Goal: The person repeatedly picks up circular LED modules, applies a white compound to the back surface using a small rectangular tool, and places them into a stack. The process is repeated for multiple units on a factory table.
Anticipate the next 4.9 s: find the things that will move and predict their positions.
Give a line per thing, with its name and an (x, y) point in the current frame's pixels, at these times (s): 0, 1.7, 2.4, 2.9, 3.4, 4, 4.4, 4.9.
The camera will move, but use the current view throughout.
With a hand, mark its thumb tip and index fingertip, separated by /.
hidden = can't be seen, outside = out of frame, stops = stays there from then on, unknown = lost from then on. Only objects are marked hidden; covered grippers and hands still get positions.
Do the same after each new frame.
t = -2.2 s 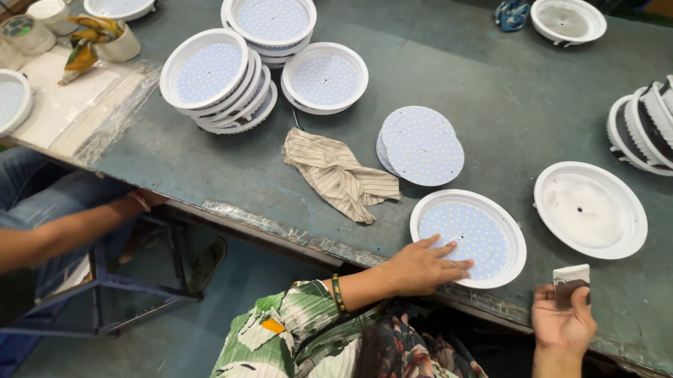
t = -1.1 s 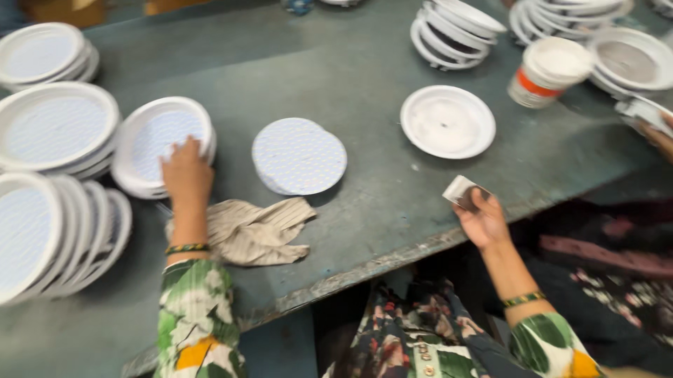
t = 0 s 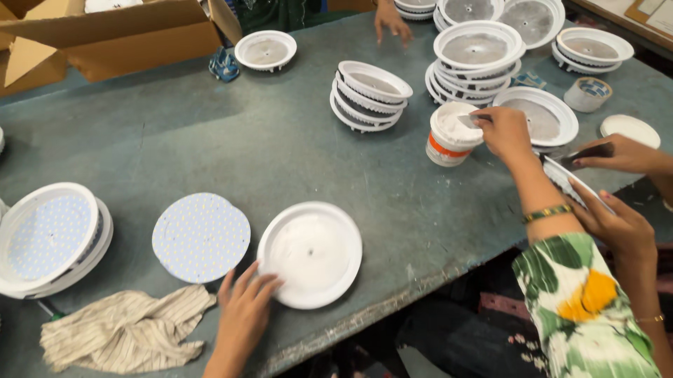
small rectangular scraper: (472, 120) (476, 151) (209, 269) (253, 354) (324, 349) outside (201, 377) (260, 354)
round white lamp housing: (309, 254) (284, 289) stops
round LED disc: (204, 236) (208, 236) (234, 278) (270, 329) (278, 337) (256, 353) (249, 359) (262, 326)
left hand: (264, 301)/(278, 283) (217, 291)/(203, 246) (163, 323)/(193, 294) outside/(215, 345) outside/(231, 363) outside/(198, 370) outside (169, 375)/(216, 332)
right hand: (477, 122)/(475, 114) (483, 137)/(485, 128) (230, 274)/(211, 264) (297, 356)/(260, 371) (364, 346)/(327, 352) outside outside/(198, 371) (293, 360)/(266, 358)

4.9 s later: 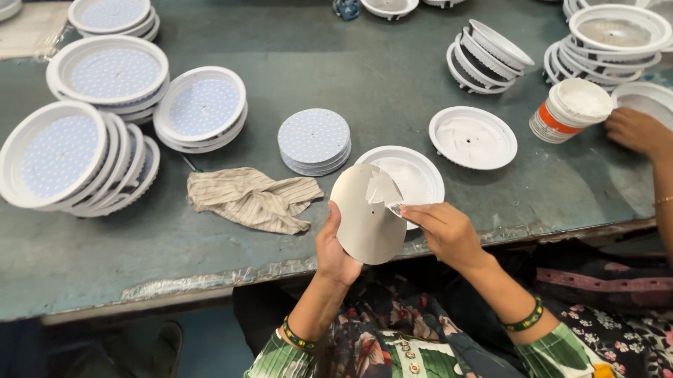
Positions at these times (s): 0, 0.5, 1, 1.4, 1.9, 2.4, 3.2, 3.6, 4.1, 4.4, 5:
small rectangular scraper: (397, 209) (412, 211) (374, 150) (344, 169) (362, 193) (406, 172) (389, 212) (421, 183) (390, 218) (403, 190) (423, 219)
round LED disc: (368, 213) (389, 180) (365, 179) (324, 169) (332, 172) (394, 177) (388, 190) (391, 196) (383, 186) (390, 185) (380, 172)
left hand: (330, 204)/(360, 189) (368, 185)/(371, 164) (335, 175)/(357, 161) (293, 171)/(313, 155) (302, 171)/(308, 149) (371, 167)/(372, 143) (355, 171)/(368, 151) (355, 177)/(373, 156) (348, 169)/(363, 149) (355, 169)/(368, 150) (352, 156)/(357, 139)
right hand: (421, 220)/(404, 210) (423, 222)/(417, 210) (388, 155)/(380, 144) (361, 177)/(348, 166) (372, 195)/(364, 185) (421, 173)/(413, 163) (414, 217)/(396, 207) (427, 187)/(418, 177) (415, 226)/(399, 215) (422, 200)/(412, 189) (445, 225)/(432, 212)

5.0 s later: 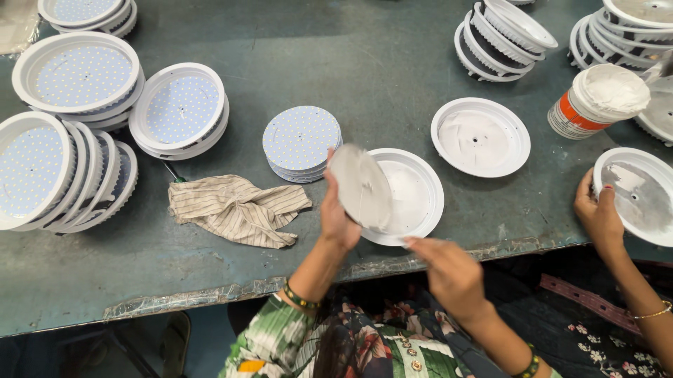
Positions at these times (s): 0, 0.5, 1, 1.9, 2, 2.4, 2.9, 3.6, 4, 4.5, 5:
small rectangular scraper: (405, 244) (490, 225) (496, 220) (468, 204) (468, 201) (468, 199) (469, 203) (472, 211) (476, 207) (474, 204) (468, 207)
round white lamp housing: (397, 196) (397, 196) (397, 196) (385, 198) (377, 199) (271, 165) (146, 109) (143, 86) (114, 56) (109, 51) (123, 41)
round LED disc: (360, 187) (394, 164) (398, 173) (383, 203) (369, 207) (244, 179) (131, 113) (134, 87) (111, 57) (108, 52) (124, 43)
stack of white lamp housings: (180, 118) (180, 118) (180, 118) (180, 118) (180, 118) (180, 118) (180, 118) (163, 103) (135, 73) (127, 70) (153, 72)
left hand: (326, 172)/(335, 148) (401, 167)/(416, 139) (395, 194)/(417, 162) (373, 244)/(385, 235) (366, 239)/(375, 233) (269, 215)/(264, 204) (182, 133)/(181, 122) (205, 119)/(209, 103) (172, 100)/(180, 81) (150, 101)/(158, 85) (237, 104)/(232, 60)
right hand: (430, 251)/(414, 237) (491, 226)/(492, 216) (496, 223)/(497, 213) (492, 202)/(481, 199) (491, 200)/(478, 201) (487, 199)/(477, 199) (487, 200)/(473, 197) (491, 199)/(472, 198) (497, 197)/(480, 192) (492, 201)/(477, 200) (490, 208)/(480, 206)

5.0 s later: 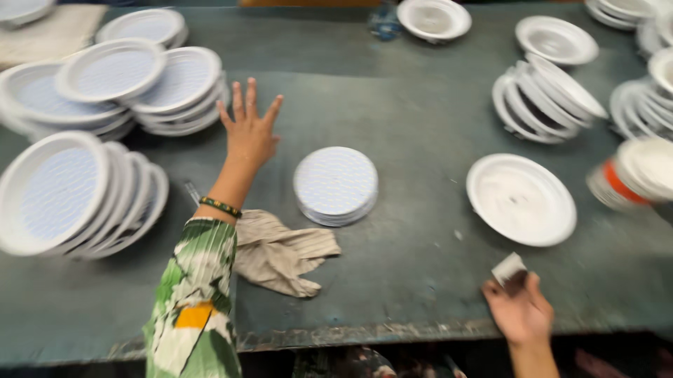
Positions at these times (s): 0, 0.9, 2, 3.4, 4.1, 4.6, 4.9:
small rectangular scraper: (511, 274) (533, 289) (672, 145) outside (436, 223) (404, 250) (395, 271)
round white lamp housing: (520, 200) (464, 219) (434, 245) stops
round LED disc: (335, 181) (335, 181) (287, 189) (380, 236) (415, 254) (402, 256) (393, 250)
left hand: (277, 142)/(279, 100) (417, 223)/(410, 206) (268, 198)/(272, 188) (353, 232)/(363, 220) (392, 255)/(415, 241) (387, 252)/(394, 222) (369, 238)/(405, 224)
right hand: (537, 278)/(525, 275) (549, 291)/(544, 285) (665, 155)/(670, 147) outside (452, 234)/(447, 221) (417, 258)/(412, 244) (417, 282)/(401, 268)

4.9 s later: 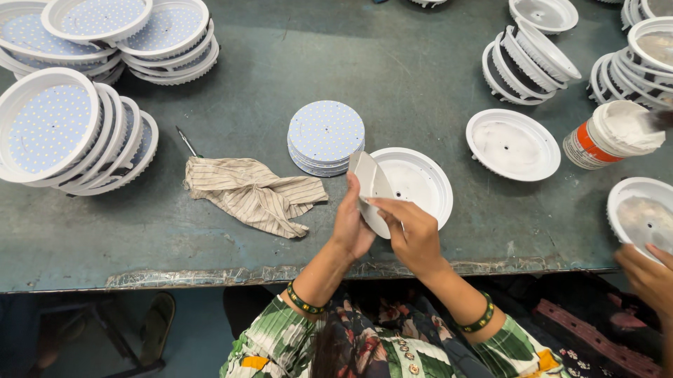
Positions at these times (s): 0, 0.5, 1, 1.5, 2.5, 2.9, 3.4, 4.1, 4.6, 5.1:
small rectangular scraper: (369, 202) (403, 174) (408, 206) (420, 164) (408, 217) (396, 218) (436, 195) (449, 177) (403, 180) (410, 179)
round LED disc: (372, 193) (388, 200) (386, 191) (400, 193) (387, 177) (389, 181) (402, 162) (401, 188) stops
left hand: (348, 174)/(383, 166) (350, 177)/(387, 173) (354, 176)/(384, 162) (371, 179)/(401, 171) (361, 168)/(369, 146) (359, 167)/(370, 145) (362, 160)/(370, 150) (362, 165)/(379, 165) (366, 176)/(384, 174) (365, 174)/(384, 172)
right hand: (389, 212)/(375, 198) (422, 183)/(415, 172) (421, 219)/(412, 205) (439, 179)/(429, 164) (422, 223)/(414, 210) (418, 228)/(404, 217) (442, 197)/(440, 188) (454, 179)/(450, 168) (415, 197)/(406, 180) (424, 187)/(417, 176)

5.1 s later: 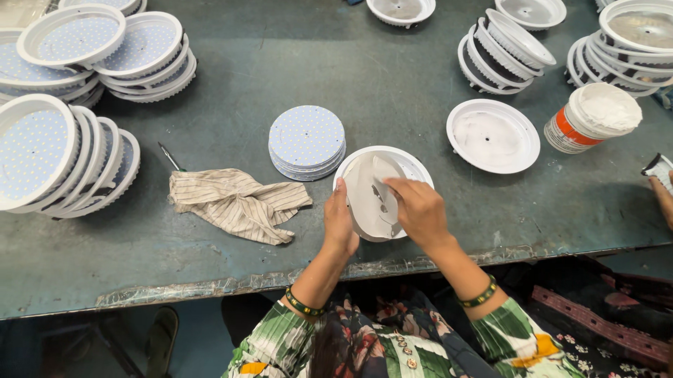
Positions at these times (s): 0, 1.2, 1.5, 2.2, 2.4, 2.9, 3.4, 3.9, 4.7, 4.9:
small rectangular scraper: (383, 183) (352, 205) (362, 178) (402, 187) (404, 210) (473, 197) (488, 213) (472, 213) stops
round LED disc: (375, 195) (370, 195) (370, 192) (376, 205) (374, 199) (388, 161) (385, 193) stops
left hand: (339, 181)/(360, 177) (334, 179)/(357, 174) (337, 178)/(358, 172) (335, 186)/(353, 180) (333, 182)/(350, 176) (387, 197)/(394, 176) (340, 184)/(347, 173) (365, 235)/(368, 207) (363, 238)/(365, 210) (362, 234)/(361, 213)
right hand: (398, 190)/(388, 179) (376, 210)/(360, 202) (382, 192)/(367, 178) (427, 197)/(408, 189) (426, 222)/(408, 212) (480, 204)/(480, 194) (500, 215)/(497, 209) (483, 214)/(483, 208) stops

